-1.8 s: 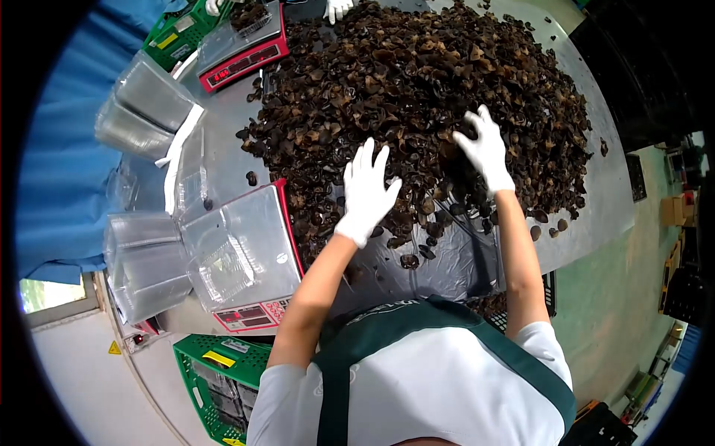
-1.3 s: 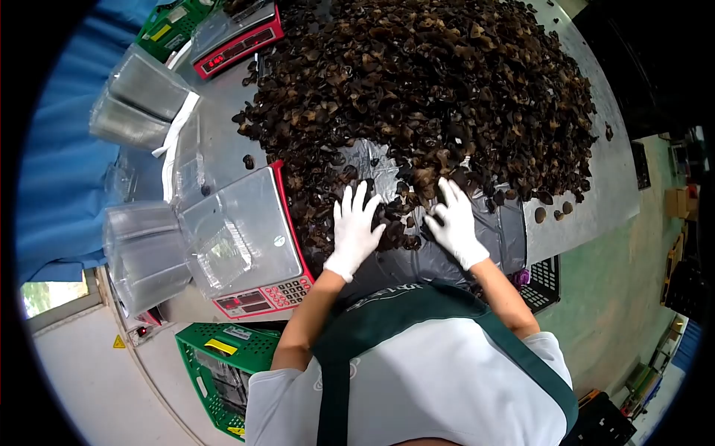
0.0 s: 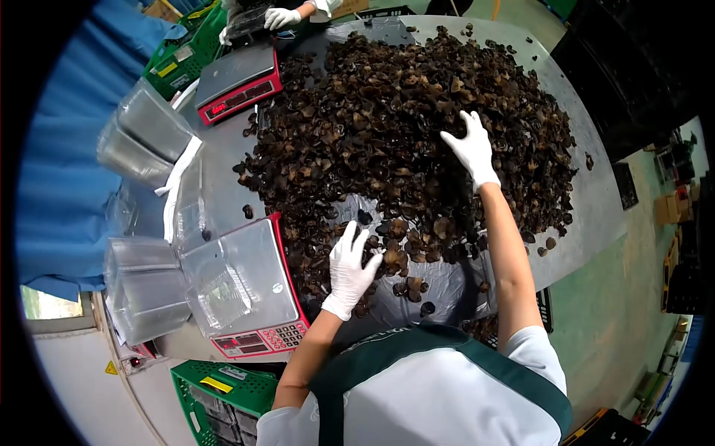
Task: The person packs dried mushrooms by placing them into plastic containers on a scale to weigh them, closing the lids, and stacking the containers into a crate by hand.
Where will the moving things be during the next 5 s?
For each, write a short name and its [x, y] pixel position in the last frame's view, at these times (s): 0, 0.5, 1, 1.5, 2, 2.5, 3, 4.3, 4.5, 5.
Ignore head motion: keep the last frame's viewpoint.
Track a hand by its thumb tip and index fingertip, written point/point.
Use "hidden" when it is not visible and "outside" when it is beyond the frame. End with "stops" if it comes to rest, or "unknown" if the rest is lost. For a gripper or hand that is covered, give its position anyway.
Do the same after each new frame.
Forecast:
left hand: [378, 258]/[365, 231] [382, 262]/[383, 250] [355, 239]/[346, 221] [376, 289]/[381, 281] [370, 271]/[353, 245] [364, 279]/[370, 265] [366, 278]/[366, 259] [336, 268]/[334, 252] [344, 278]/[332, 260] [365, 286]/[352, 256]
right hand: [443, 136]/[464, 112] [394, 245]/[390, 219] [431, 182]/[440, 152] [423, 265]/[426, 261] [385, 269]/[390, 247] [409, 183]/[413, 173] [450, 195]/[449, 194] [379, 289]/[368, 270] [431, 245]/[429, 225] [422, 253]/[427, 233]

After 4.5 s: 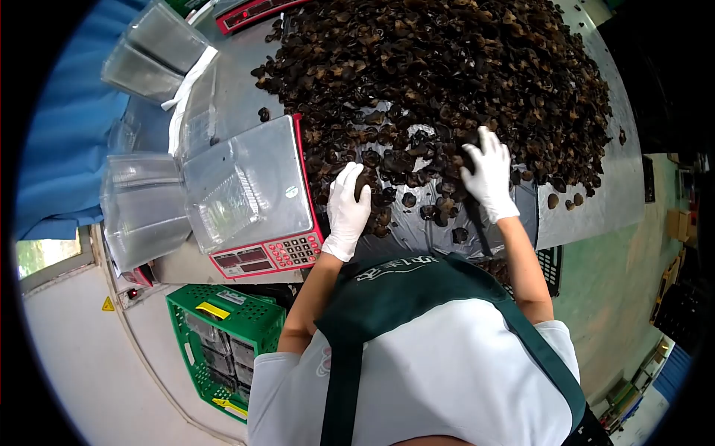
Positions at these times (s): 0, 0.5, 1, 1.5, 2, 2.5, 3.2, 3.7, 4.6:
few dark mushroom pieces: hidden hidden hidden [481, 181] [466, 202] [490, 200] [470, 204] [493, 213] hidden
left hand: [368, 188]/[358, 165] [390, 200]/[380, 164] [398, 178]/[389, 152] [420, 188]/[425, 171] [418, 181]/[421, 173] [404, 195]/[404, 177] [396, 196]/[394, 185] [391, 195]/[391, 184] [380, 228]/[365, 191]
right hand: [466, 167]/[468, 145] [458, 172]/[468, 150] [449, 176]/[456, 176] [489, 185]/[485, 178] [460, 179]/[449, 180] [485, 175]/[483, 188] [460, 185]/[456, 187] [487, 195]/[484, 204] [461, 189]/[461, 180]

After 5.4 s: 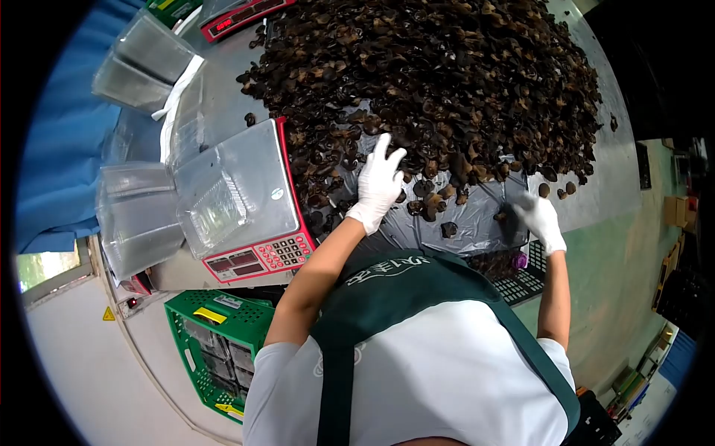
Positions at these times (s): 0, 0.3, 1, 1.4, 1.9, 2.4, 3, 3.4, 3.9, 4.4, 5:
left hand: [400, 172]/[403, 151] [410, 189]/[413, 184] [398, 198]/[398, 185] [379, 219]/[379, 193] [365, 242]/[353, 192] [402, 230]/[404, 173] [375, 187]/[374, 177] [368, 186]/[367, 168] [363, 208]/[364, 173] [413, 233]/[435, 195] [434, 217]/[444, 200]
right hand: [517, 207]/[517, 196] [451, 166]/[465, 138] [458, 208]/[462, 190] [432, 213]/[439, 188] [462, 242]/[481, 187] [407, 223]/[411, 182] [459, 157]/[464, 155] [517, 234]/[519, 235] [436, 214]/[441, 185] [438, 218]/[441, 199] [461, 224]/[470, 200]

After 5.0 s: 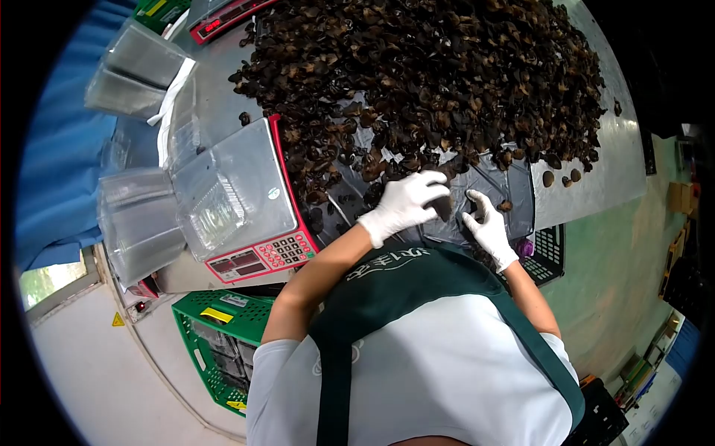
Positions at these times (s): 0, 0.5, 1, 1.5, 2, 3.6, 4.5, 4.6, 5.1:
handful of dried mushrooms: [438, 203] [206, 211] [216, 205] [214, 216] stops
left hand: [435, 210]/[444, 192] [212, 209]/[196, 197] [227, 195]/[207, 180] [388, 187]/[390, 167] [382, 210]/[359, 168] [375, 184]/[369, 171] [368, 165]/[383, 159] [352, 160]/[372, 157] [364, 167]/[384, 167]
right hand: [464, 215]/[471, 190] [451, 185]/[469, 150] [452, 200]/[457, 195] [418, 196]/[426, 194] [425, 189]/[425, 187] [440, 184]/[448, 174] [378, 195]/[377, 177] [378, 199]/[376, 176] [411, 169]/[414, 154]

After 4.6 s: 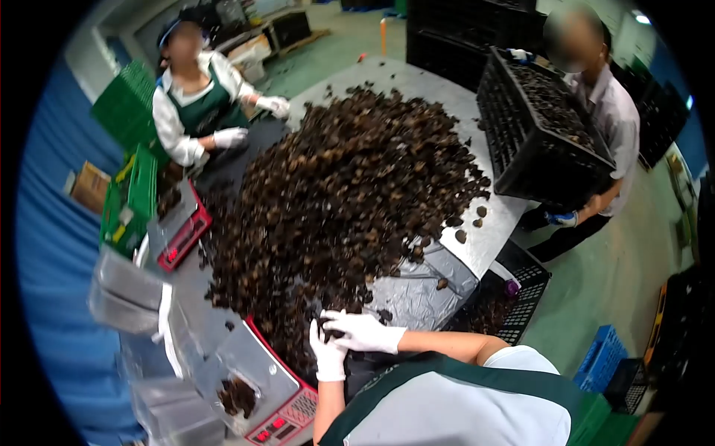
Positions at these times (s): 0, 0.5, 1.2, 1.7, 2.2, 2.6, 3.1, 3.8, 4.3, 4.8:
handful of dried mushrooms: [332, 332] [340, 331] [339, 336] [240, 385] [228, 396] [239, 388] stops
left hand: [312, 324]/[324, 315] [321, 324]/[333, 318] [324, 324]/[336, 320] [222, 378]/[233, 367] [225, 395]/[214, 389] [221, 403]/[206, 397] [232, 386]/[223, 381] [281, 366]/[272, 358] [382, 357]/[372, 331] [384, 345]/[381, 325]
right hand: [339, 339]/[329, 326] [348, 309]/[347, 298] [360, 313]/[355, 296] [361, 310]/[357, 303] [350, 315]/[350, 294] [349, 318]/[345, 309] [348, 300]/[346, 283] [309, 342]/[304, 325] [443, 289]/[444, 286] [444, 263]/[458, 249]

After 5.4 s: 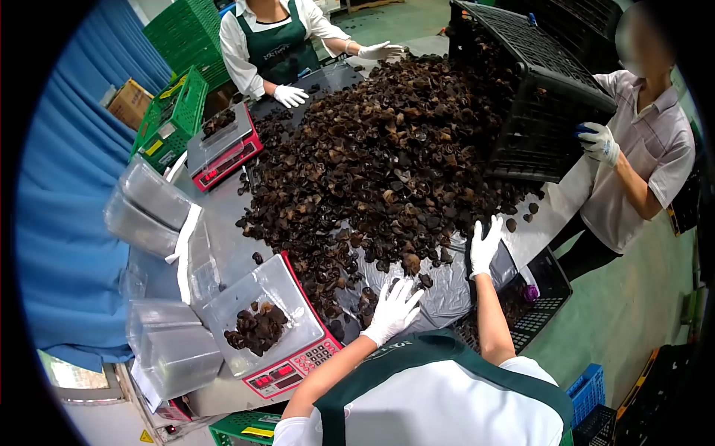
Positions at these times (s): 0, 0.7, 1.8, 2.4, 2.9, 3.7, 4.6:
left hand: [417, 310]/[421, 290] [417, 308]/[419, 289] [417, 309]/[420, 288] [416, 307]/[419, 288] [417, 308]/[419, 288] [416, 308]/[420, 288] [490, 278]/[502, 264]
right hand: [477, 224]/[494, 216] [473, 220]/[490, 212] [473, 221]/[488, 213] [473, 220]/[488, 212] [475, 219]/[491, 211] [424, 199]/[435, 191] [512, 233]/[513, 233]

